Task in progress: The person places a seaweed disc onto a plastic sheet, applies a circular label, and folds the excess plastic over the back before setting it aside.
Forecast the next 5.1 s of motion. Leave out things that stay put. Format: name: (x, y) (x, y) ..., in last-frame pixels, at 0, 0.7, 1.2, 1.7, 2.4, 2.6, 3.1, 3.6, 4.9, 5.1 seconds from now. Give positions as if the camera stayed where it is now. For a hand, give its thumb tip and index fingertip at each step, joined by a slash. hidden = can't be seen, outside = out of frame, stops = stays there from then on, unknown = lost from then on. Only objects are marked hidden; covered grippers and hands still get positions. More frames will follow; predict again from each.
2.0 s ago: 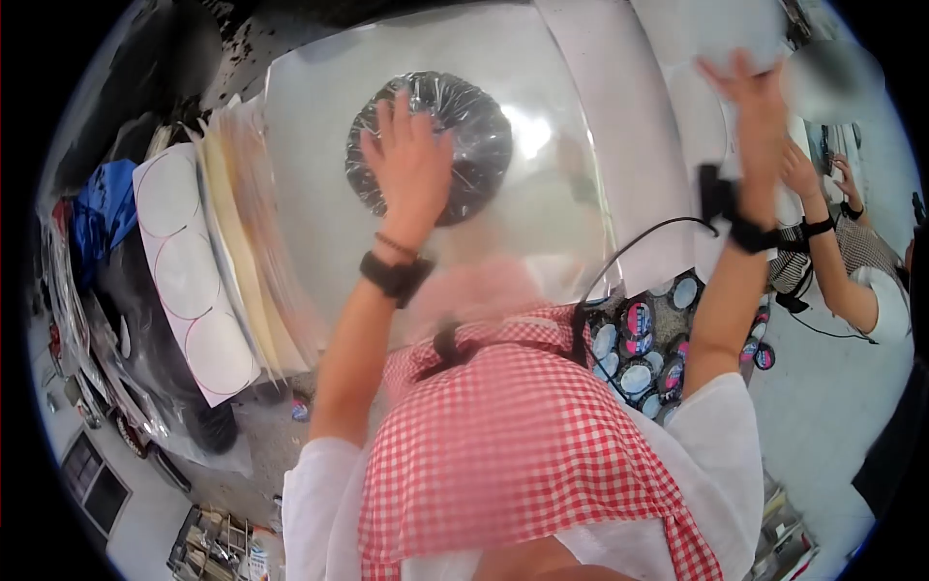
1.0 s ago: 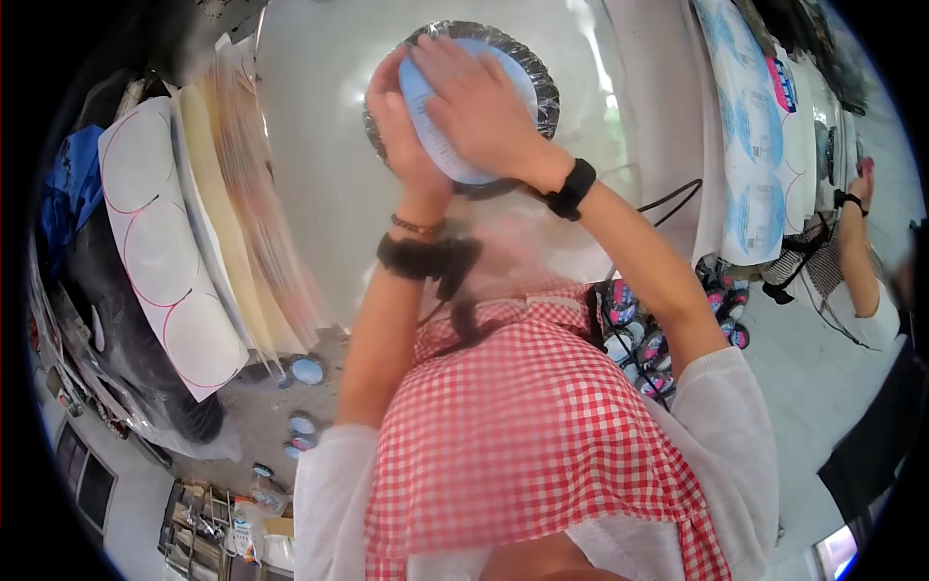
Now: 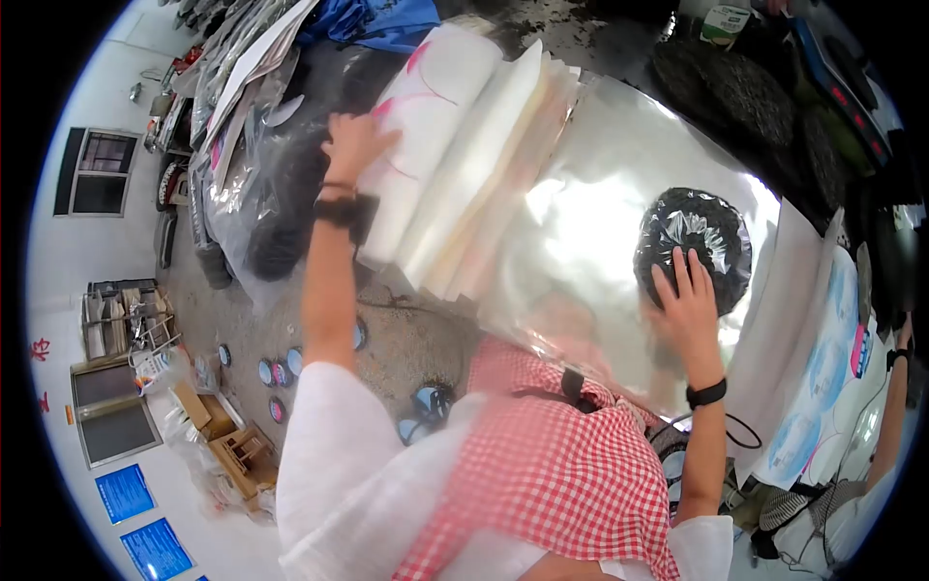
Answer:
plastic-wrapped seaweed disc: (694, 253) (689, 247) (691, 251) (693, 254) (696, 256) (695, 251) (694, 246) (355, 238) hidden hidden
round pink and blue label: hidden (402, 128) (402, 129) (403, 130) (199, 114) (646, 157) (702, 239) hidden hidden hidden
empty label backing sheet: (414, 138) (481, 165) stops
left hand: (404, 128)/(388, 125) (427, 156)/(427, 147) (421, 146)/(419, 140) (424, 148)/(422, 149) (262, 148)/(267, 122) (606, 224)/(613, 215) (678, 288)/(694, 265) (404, 170)/(398, 142) (655, 230)/(639, 192) (654, 228)/(636, 189)
right hand: (665, 299)/(667, 265) (658, 300)/(656, 266) (660, 300)/(658, 265) (660, 299)/(657, 266) (709, 288)/(743, 263) (712, 284)/(735, 258) (708, 288)/(730, 260) (744, 202)/(763, 161) (716, 264)/(743, 247) (657, 278)/(670, 243)

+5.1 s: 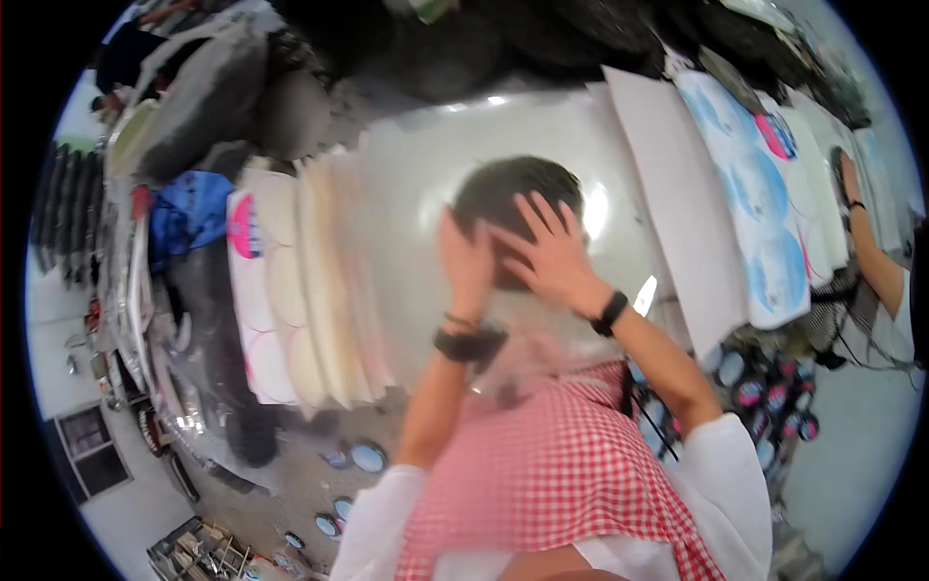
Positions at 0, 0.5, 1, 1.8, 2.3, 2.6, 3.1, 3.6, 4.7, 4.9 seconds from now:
dark seaweed disc: (518, 221) (512, 226) (517, 231) (517, 220) (510, 208) (507, 203) (508, 203) (514, 216) (521, 219) (523, 222)
clear plastic sheet: (501, 240) (501, 240) (505, 252) (510, 225) (510, 205) (507, 201) (508, 197) (512, 211) (506, 220) (505, 219)
left hand: (479, 222)/(443, 203) (456, 370)/(453, 361) (458, 317)/(454, 316) (533, 247)/(497, 213) (527, 233)/(514, 192) (505, 230)/(515, 205) (510, 220)/(502, 198) (527, 224)/(497, 190) (529, 206)/(519, 190) (528, 200)/(517, 194)
right hand: (509, 261)/(495, 226) (507, 262)/(494, 228) (505, 267)/(494, 237) (541, 253)/(551, 222) (525, 244)/(525, 213) (533, 228)/(534, 203) (515, 222)/(530, 199) (514, 236)/(515, 205) (618, 243)/(616, 222) (758, 282)/(762, 279)

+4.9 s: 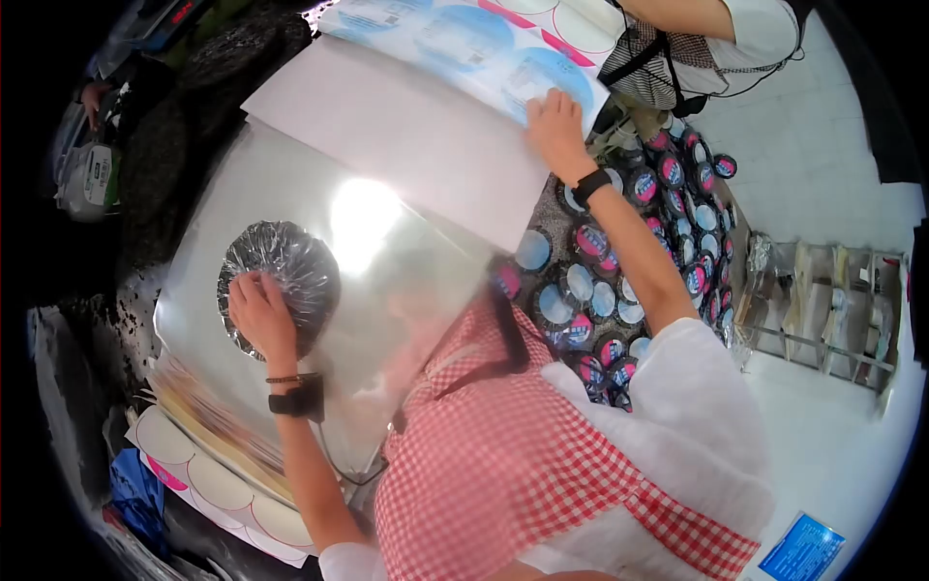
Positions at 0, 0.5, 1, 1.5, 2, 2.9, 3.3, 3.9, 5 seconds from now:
dark seaweed disc: (279, 290) (280, 290) (279, 290) (281, 290) (279, 289) (279, 289) (273, 295) (269, 301) (235, 294)
clear plastic sheet: (279, 290) (280, 290) (279, 290) (281, 290) (279, 289) (279, 289) (273, 295) (269, 301) (235, 294)
round light-blue label: (549, 87) (549, 87) (548, 88) (542, 86) (541, 93) (560, 79) (405, 92) (250, 304) (237, 309)
left hand: (263, 273)/(257, 275) (259, 275)/(254, 275) (258, 276)/(254, 275) (258, 275)/(253, 273) (257, 275)/(252, 273) (256, 278)/(237, 269) (263, 281)/(246, 278) (280, 283)/(263, 274) (275, 349)/(250, 332)
right hand: (534, 116)/(535, 111) (535, 114)/(544, 106) (533, 131)/(544, 105) (531, 112)/(536, 108) (518, 124)/(526, 102) (583, 101)/(587, 91) (414, 161)/(402, 136) (275, 304)/(249, 276) (260, 298)/(232, 248)

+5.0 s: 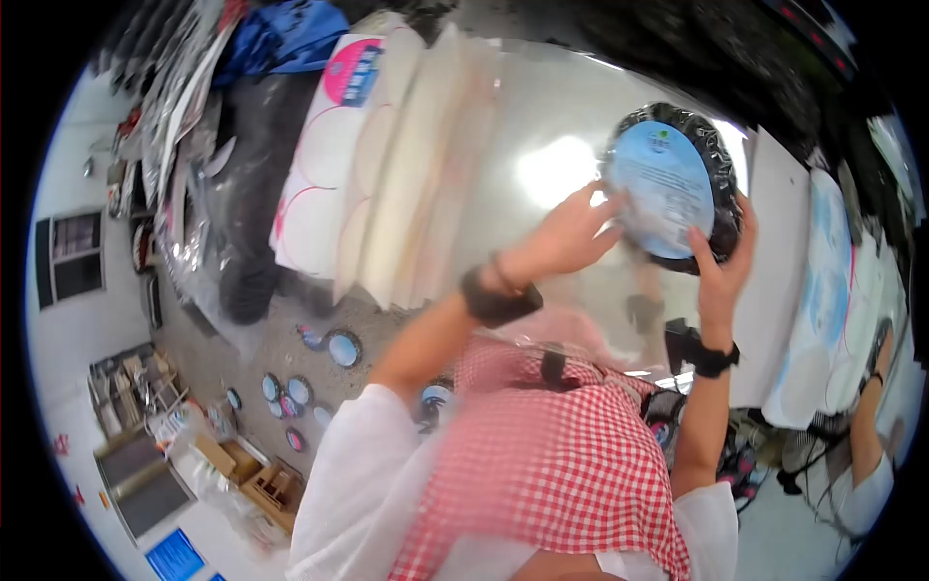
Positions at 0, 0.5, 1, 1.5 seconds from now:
dark seaweed disc: (675, 187) (654, 186) (653, 184) (664, 192)
clear plastic sheet: (675, 187) (654, 186) (653, 184) (664, 192)
round pink and blue label: (354, 73) (354, 73) (370, 70) (258, 80)
empty label backing sheet: (372, 160) (426, 159) (422, 146) (422, 146)
left hand: (616, 229)/(619, 193) (450, 131)/(453, 132) (396, 93)/(394, 89) (234, 115)/(242, 96)
right hand: (692, 228)/(725, 191) (631, 257)/(642, 203) (630, 251)/(640, 202) (684, 236)/(725, 199)

